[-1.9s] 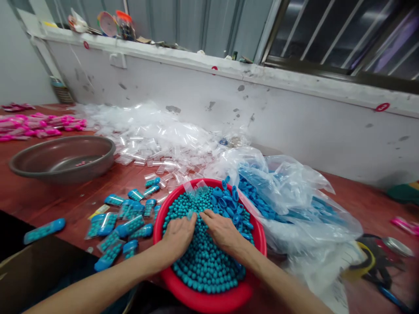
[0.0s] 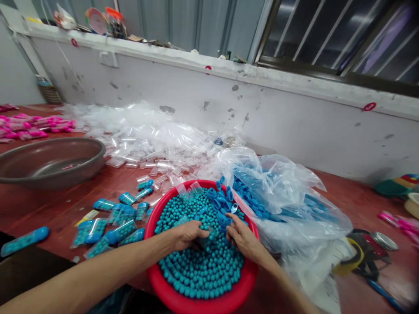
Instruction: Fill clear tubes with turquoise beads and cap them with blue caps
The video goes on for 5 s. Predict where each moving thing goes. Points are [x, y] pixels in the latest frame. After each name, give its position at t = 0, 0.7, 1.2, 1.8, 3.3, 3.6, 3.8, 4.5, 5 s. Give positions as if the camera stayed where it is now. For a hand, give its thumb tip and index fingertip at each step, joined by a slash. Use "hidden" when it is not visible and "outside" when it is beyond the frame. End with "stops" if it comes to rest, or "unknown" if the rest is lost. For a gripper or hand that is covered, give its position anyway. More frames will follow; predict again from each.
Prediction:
clear plastic tube: [208, 237] [211, 241] [211, 235] [202, 243] [146, 225] [145, 220] [144, 216] stops
blue cap: [228, 229] [226, 223] [215, 224] [205, 232] [155, 221] hidden hidden hidden hidden
clear plastic tube: [183, 222] [183, 222] [183, 222] [183, 222] [183, 222] [183, 222] [184, 227] [195, 231] [203, 234]
left hand: [211, 235]/[212, 235] [217, 241]/[214, 239] [217, 233]/[216, 232] [208, 231]/[208, 226] [153, 223]/[159, 212] [171, 219]/[169, 222] [188, 225]/[183, 226] [184, 240]/[183, 245] [212, 231]/[211, 230]
right hand: [227, 227]/[222, 222] [229, 222]/[224, 223] [221, 224]/[214, 224] [211, 237]/[201, 240] [201, 249]/[202, 220] [212, 235]/[208, 225] [214, 231]/[210, 222] [200, 223]/[199, 226] [221, 216]/[214, 213]

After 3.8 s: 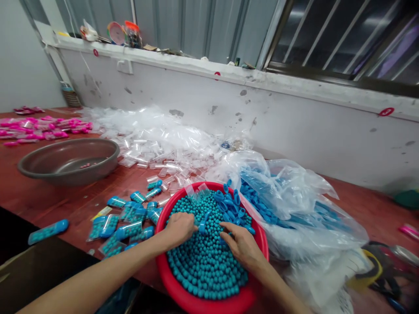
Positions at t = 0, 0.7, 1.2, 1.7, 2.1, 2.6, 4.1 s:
clear plastic tube: [192, 227] [202, 232] [210, 235] [207, 237] [218, 232] [214, 232] [210, 239]
blue cap: hidden hidden [228, 218] [225, 220] [227, 219] [218, 224] [211, 230]
left hand: [196, 226]/[191, 226] [192, 240]/[191, 244] [219, 232]/[218, 232] [217, 232]/[212, 233] [225, 229]/[221, 230] [222, 233]/[220, 222] [220, 236]/[221, 230]
right hand: [222, 233]/[217, 224] [207, 224]/[206, 227] [229, 218]/[222, 214] [227, 221]/[221, 216] [231, 223]/[224, 216] [224, 226]/[217, 235] [204, 261]/[208, 217]

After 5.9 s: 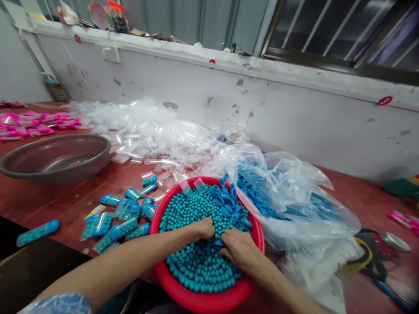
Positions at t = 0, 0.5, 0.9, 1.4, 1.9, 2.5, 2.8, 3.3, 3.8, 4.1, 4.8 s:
clear plastic tube: [206, 240] [204, 228] [201, 230] [206, 229] [203, 231] [205, 233] [204, 232] [129, 212] hidden hidden hidden
blue cap: [219, 243] [223, 218] [218, 224] [211, 219] [207, 222] [207, 224] [204, 224] [135, 209] hidden hidden hidden
clear plastic tube: [185, 187] [185, 187] [185, 187] [185, 187] [185, 187] [185, 187] [185, 187] [185, 187] [185, 187] [185, 187] [192, 204]
clear bead tube with blue cap: [123, 229] [123, 229] [123, 229] [123, 229] [123, 229] [123, 229] [123, 229] [123, 229] [123, 229] [114, 223] [115, 224]
clear bead tube with blue cap: [103, 260] [103, 260] [103, 260] [103, 260] [103, 260] [103, 260] [103, 260] [103, 260] [103, 260] [95, 256] hidden
left hand: [218, 233]/[217, 234] [213, 223]/[210, 223] [210, 222]/[206, 223] [214, 225]/[210, 213] [209, 224]/[208, 217] [213, 229]/[216, 221] [213, 227]/[214, 224] [136, 216]/[140, 201] [161, 236]/[170, 223] [141, 225]/[150, 214] [186, 205]/[188, 207]
right hand: [224, 251]/[224, 247] [224, 223]/[221, 216] [223, 228]/[214, 225] [218, 220]/[214, 228] [217, 229]/[211, 225] [198, 254]/[206, 211] [196, 255]/[202, 213] [212, 239]/[209, 212] [207, 250]/[202, 235] [205, 245]/[199, 235] [197, 209]/[195, 210]

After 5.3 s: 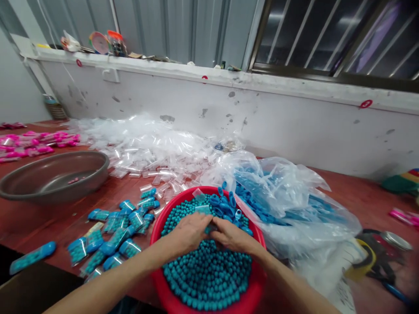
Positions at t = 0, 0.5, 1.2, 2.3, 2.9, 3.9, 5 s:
clear plastic tube: [209, 227] [205, 247] [204, 236] [199, 242] [201, 245] [204, 246] [203, 251]
blue cap: hidden [228, 231] [221, 228] [216, 231] [211, 229] [209, 236] [206, 240]
left hand: [203, 231]/[209, 220] [211, 250]/[208, 247] [208, 233]/[209, 232] [204, 242]/[203, 241] [210, 237]/[209, 237] [212, 243]/[210, 231] [210, 246]/[211, 235]
right hand: [210, 236]/[206, 234] [233, 237]/[227, 227] [222, 247]/[218, 243] [220, 238]/[214, 231] [219, 235]/[211, 231] [217, 242]/[211, 246] [214, 248]/[206, 247]

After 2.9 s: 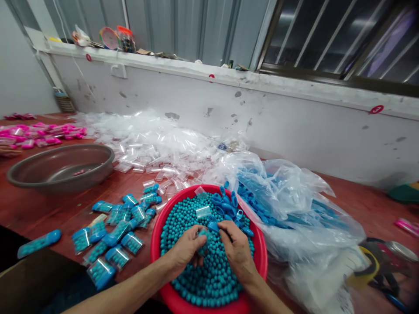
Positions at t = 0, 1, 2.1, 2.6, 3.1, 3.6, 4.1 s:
blue cap: [213, 227] [210, 233] [208, 237] [206, 236] [208, 232] [203, 237] [202, 235]
left hand: [212, 234]/[211, 234] [213, 240]/[212, 228] [211, 243]/[212, 233] [212, 238]/[210, 231] [208, 240]/[206, 228] stops
right hand: [220, 233]/[213, 228] [218, 240]/[212, 243] [215, 245]/[208, 243] [216, 233]/[220, 226] [198, 270]/[204, 229] [194, 270]/[201, 231] [196, 282]/[205, 226]

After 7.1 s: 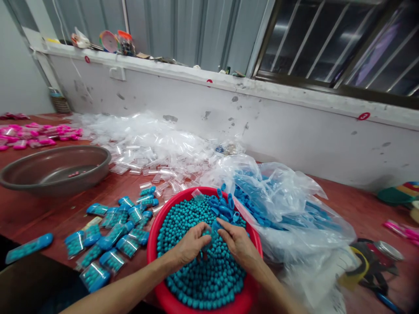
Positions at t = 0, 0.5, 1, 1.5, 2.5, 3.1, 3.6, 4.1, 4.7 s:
clear plastic tube: [206, 242] [207, 242] [204, 247] [205, 243] [131, 224] hidden hidden hidden hidden
blue cap: [215, 226] [212, 232] [207, 237] [209, 233] [138, 219] hidden hidden hidden hidden
clear plastic tube: [197, 194] [197, 194] [197, 194] [197, 194] [197, 194] [195, 210] [200, 244] [202, 239] [204, 240]
blue cap: hidden hidden hidden hidden hidden hidden hidden [209, 220] [222, 228]
left hand: [213, 237]/[211, 235] [213, 236]/[212, 226] [210, 240]/[211, 231] [210, 238]/[210, 228] [139, 222]/[143, 212] [187, 216]/[196, 208] [193, 250]/[198, 252] [210, 231]/[207, 239] [215, 239]/[210, 239]
right hand: [220, 230]/[215, 220] [217, 236]/[206, 232] [215, 246]/[204, 238] [208, 243]/[208, 224] [214, 235]/[211, 225] [194, 217]/[190, 212] [206, 253]/[202, 248] [215, 220]/[213, 222] [224, 232]/[220, 226]

